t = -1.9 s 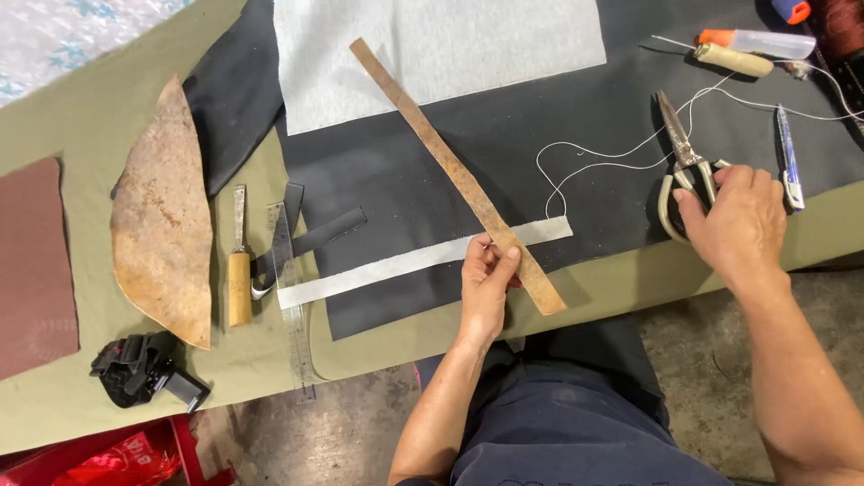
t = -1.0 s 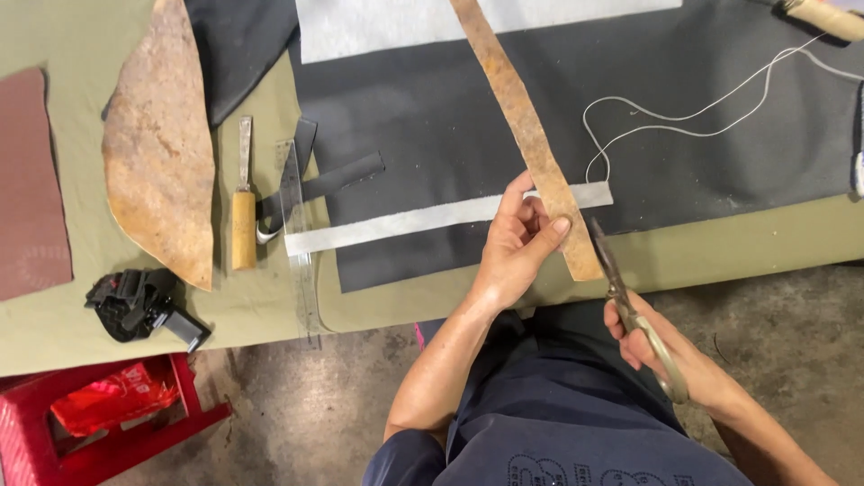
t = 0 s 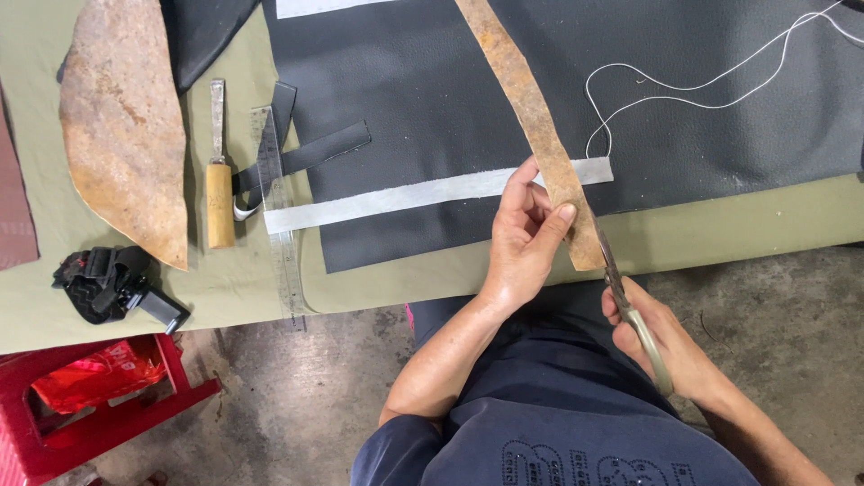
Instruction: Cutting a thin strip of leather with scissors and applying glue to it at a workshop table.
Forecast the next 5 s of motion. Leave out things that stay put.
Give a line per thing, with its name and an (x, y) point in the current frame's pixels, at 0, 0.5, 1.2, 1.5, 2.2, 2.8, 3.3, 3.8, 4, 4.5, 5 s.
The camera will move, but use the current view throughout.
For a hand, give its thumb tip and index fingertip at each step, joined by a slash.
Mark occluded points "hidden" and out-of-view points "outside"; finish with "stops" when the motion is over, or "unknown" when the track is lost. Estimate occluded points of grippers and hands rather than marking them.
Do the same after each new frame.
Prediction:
long tan leather strip: (524, 93) (529, 98) (519, 105) (514, 103) (516, 105) (492, 107) stops
left hand: (568, 209)/(543, 155) (565, 213)/(543, 164) (562, 215)/(565, 237) (558, 214)/(546, 246) (556, 222)/(554, 253) (546, 210)/(551, 238) (548, 213)/(556, 239) (550, 215)/(554, 244) (545, 216)/(559, 250) (551, 221)/(552, 251) (554, 221)/(555, 249)
right hand: (620, 326)/(613, 322) (605, 319)/(615, 328) (604, 311)/(600, 314) (606, 319)/(601, 325) (594, 312)/(606, 330) (596, 323)/(591, 317) (602, 320)/(608, 329) (585, 313)/(619, 329) (589, 308)/(592, 324) (611, 327)/(601, 335) (586, 314)/(622, 334)

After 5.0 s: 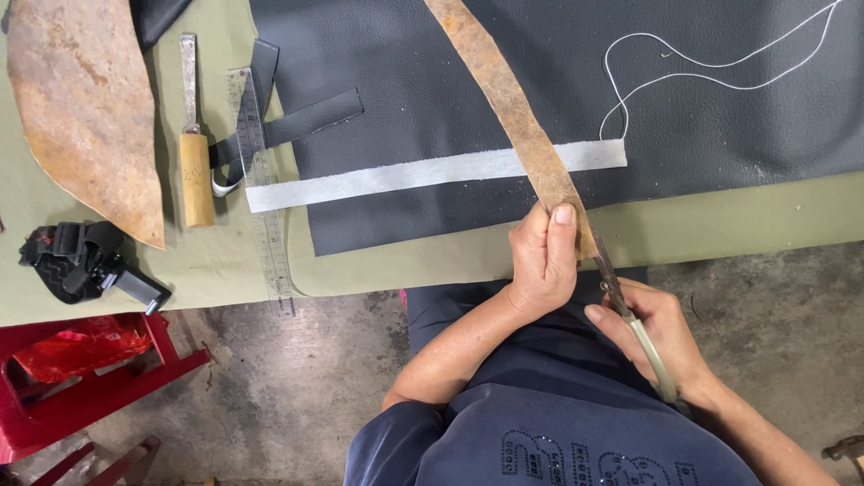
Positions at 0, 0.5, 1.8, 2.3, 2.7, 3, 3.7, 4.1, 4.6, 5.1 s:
long tan leather strip: (497, 81) (497, 77) (510, 70) (502, 67) (496, 69) (493, 70) (503, 64) (478, 72) (496, 73) (501, 71)
large metal scissors with pale handles: (618, 300) (618, 295) (626, 297) (618, 295) (615, 295) (611, 296) (611, 298) (601, 291) (610, 298) (616, 296)
left hand: (565, 211)/(562, 241) (567, 213)/(564, 243) (575, 217)/(578, 255) (567, 219)/(570, 256) (568, 221)/(572, 260) (561, 222)/(562, 260) (563, 221)/(567, 261) (551, 219)/(555, 256) (568, 228)/(557, 263) (569, 227)/(565, 266)
right hand: (588, 307)/(625, 328) (608, 309)/(606, 319) (597, 283)/(614, 322) (597, 291)/(600, 316) (586, 287)/(601, 336) (607, 301)/(588, 312) (583, 289)/(597, 335) (588, 288)/(582, 309) (595, 320)/(563, 285) (586, 279)/(612, 317)

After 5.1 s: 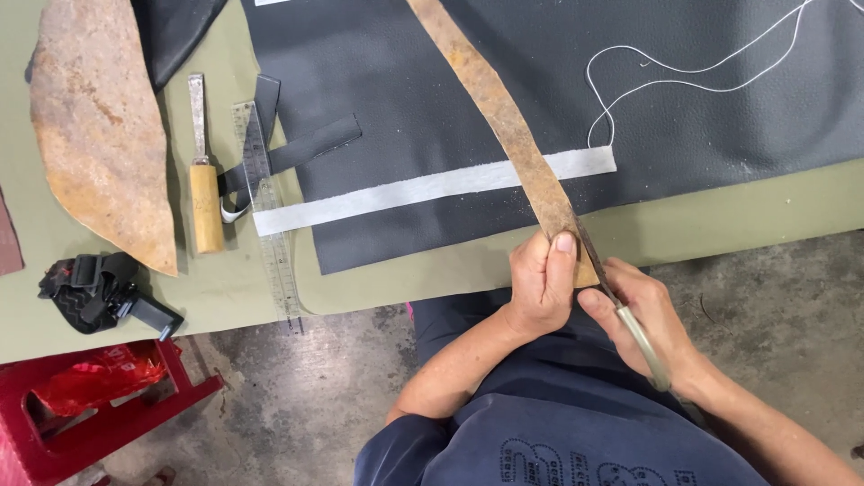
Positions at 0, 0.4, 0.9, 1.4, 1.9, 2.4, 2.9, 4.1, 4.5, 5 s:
long tan leather strip: (486, 92) (473, 100) (473, 97) (474, 98) (468, 105) (473, 88) (461, 75) (490, 90) (479, 97) (467, 104)
large metal scissors with pale handles: (613, 298) (605, 298) (607, 293) (602, 297) (595, 296) (589, 291) (593, 280) (597, 290) (597, 295) (584, 297)
left hand: (562, 234)/(562, 272) (554, 239)/(558, 275) (563, 243)/(561, 279) (544, 222)/(551, 246) (527, 221)/(543, 256) (524, 209)/(539, 244) (525, 203)/(542, 240) (539, 201)/(542, 237) (536, 210)/(548, 251) (526, 218)/(538, 255)
right hand: (583, 283)/(611, 320) (587, 301)/(580, 320) (581, 283)/(594, 331) (597, 321)/(581, 313) (574, 290)/(586, 331) (569, 314)/(564, 306) (567, 276)/(587, 327) (588, 316)/(576, 308) (570, 291)/(587, 331) (561, 309)/(552, 305)

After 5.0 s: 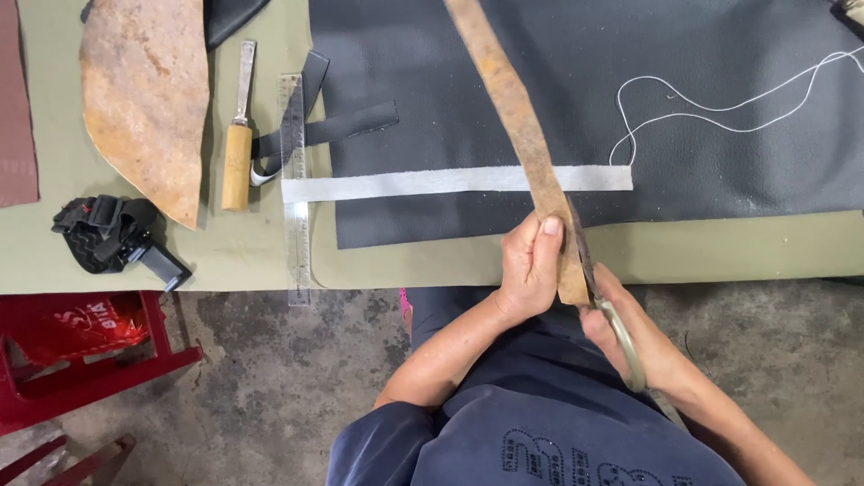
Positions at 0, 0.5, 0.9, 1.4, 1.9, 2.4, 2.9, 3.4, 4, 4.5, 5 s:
long tan leather strip: (512, 103) (510, 111) (527, 112) (517, 110) (502, 111) (525, 110) (510, 120) (515, 111) (509, 104) (513, 101) (519, 102)
left hand: (550, 216)/(555, 253) (552, 228)/(555, 264) (554, 219)/(559, 251) (539, 204)/(545, 242) (529, 206)/(542, 242) (549, 214)/(550, 249) (539, 215)/(544, 249) (545, 219)/(549, 254) (537, 206)/(545, 241) (534, 199)/(548, 234) (542, 207)/(549, 242)
right hand: (574, 301)/(561, 302) (571, 286)/(579, 331) (574, 286)/(577, 321) (571, 298)/(574, 311) (560, 285)/(568, 331) (573, 283)/(572, 321) (562, 289)/(572, 332) (569, 276)/(578, 317) (562, 284)/(572, 304) (556, 305)/(575, 298) (564, 278)/(572, 304)

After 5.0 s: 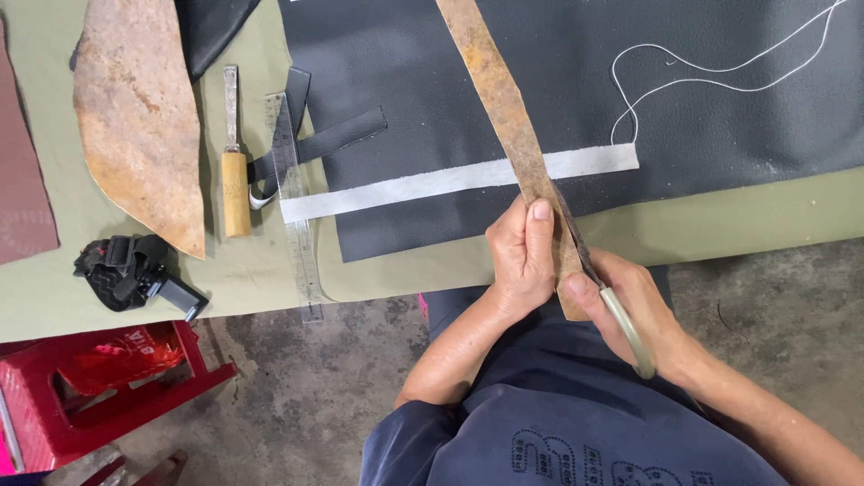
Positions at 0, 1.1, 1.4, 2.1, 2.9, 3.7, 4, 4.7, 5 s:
long tan leather strip: (499, 97) (475, 88) (486, 95) (479, 84) (466, 81) (460, 81) (442, 75) (442, 106) (442, 106)
large metal scissors with pale handles: (595, 278) (578, 268) (584, 267) (581, 258) (574, 249) (580, 231) (663, 210) (736, 145) (726, 164)
thin leather sliver: hidden hidden hidden hidden hidden hidden (543, 203) (469, 228) hidden
left hand: (536, 204)/(548, 239) (521, 202)/(536, 233) (528, 205)/(543, 239) (519, 199)/(535, 228) (510, 196)/(528, 230) (502, 198)/(522, 232) (469, 173)/(447, 172) (464, 262)/(465, 255) (376, 358)/(376, 359)
right hand: (569, 273)/(582, 297) (551, 264)/(567, 300) (551, 267)/(562, 291) (544, 247)/(556, 287) (545, 251)/(556, 287) (561, 238)/(567, 288) (627, 240)/(639, 233) (698, 190)/(724, 152) (576, 219)/(577, 190)

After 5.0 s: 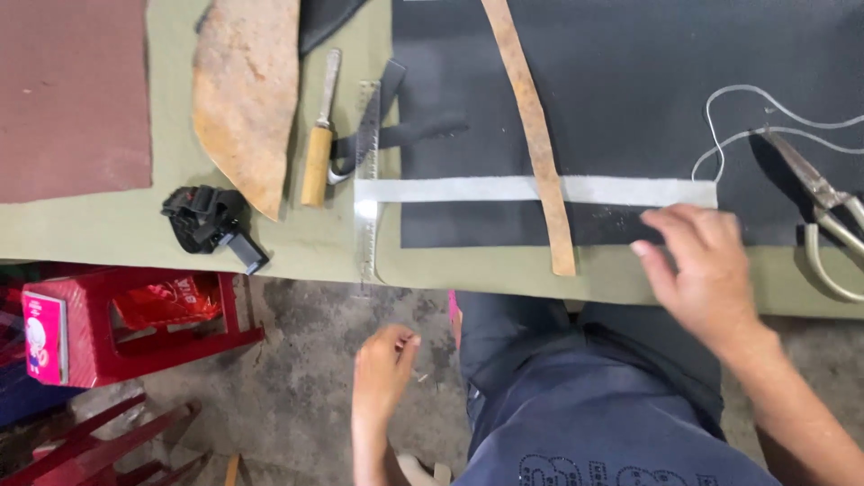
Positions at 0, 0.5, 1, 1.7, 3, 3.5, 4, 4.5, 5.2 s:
long tan leather strip: (531, 115) (512, 133) (474, 124) (431, 168) (544, 157) (448, 75) (528, 81) stops
left hand: (414, 342)/(413, 343) (534, 185)/(501, 157) (471, 123)/(500, 117) (378, 149)/(396, 124) (410, 110)/(429, 123) (407, 142)/(446, 108) (521, 180)/(535, 157) (647, 229)/(652, 180) (671, 257)/(692, 239)
right hand: (641, 243)/(648, 215) (568, 256)/(574, 221) (617, 247)/(613, 236) (550, 248)/(558, 252) (664, 228)/(658, 232) (800, 67)/(791, 55) (668, 215)/(667, 217) (597, 244)/(616, 178) (606, 261)/(678, 151)

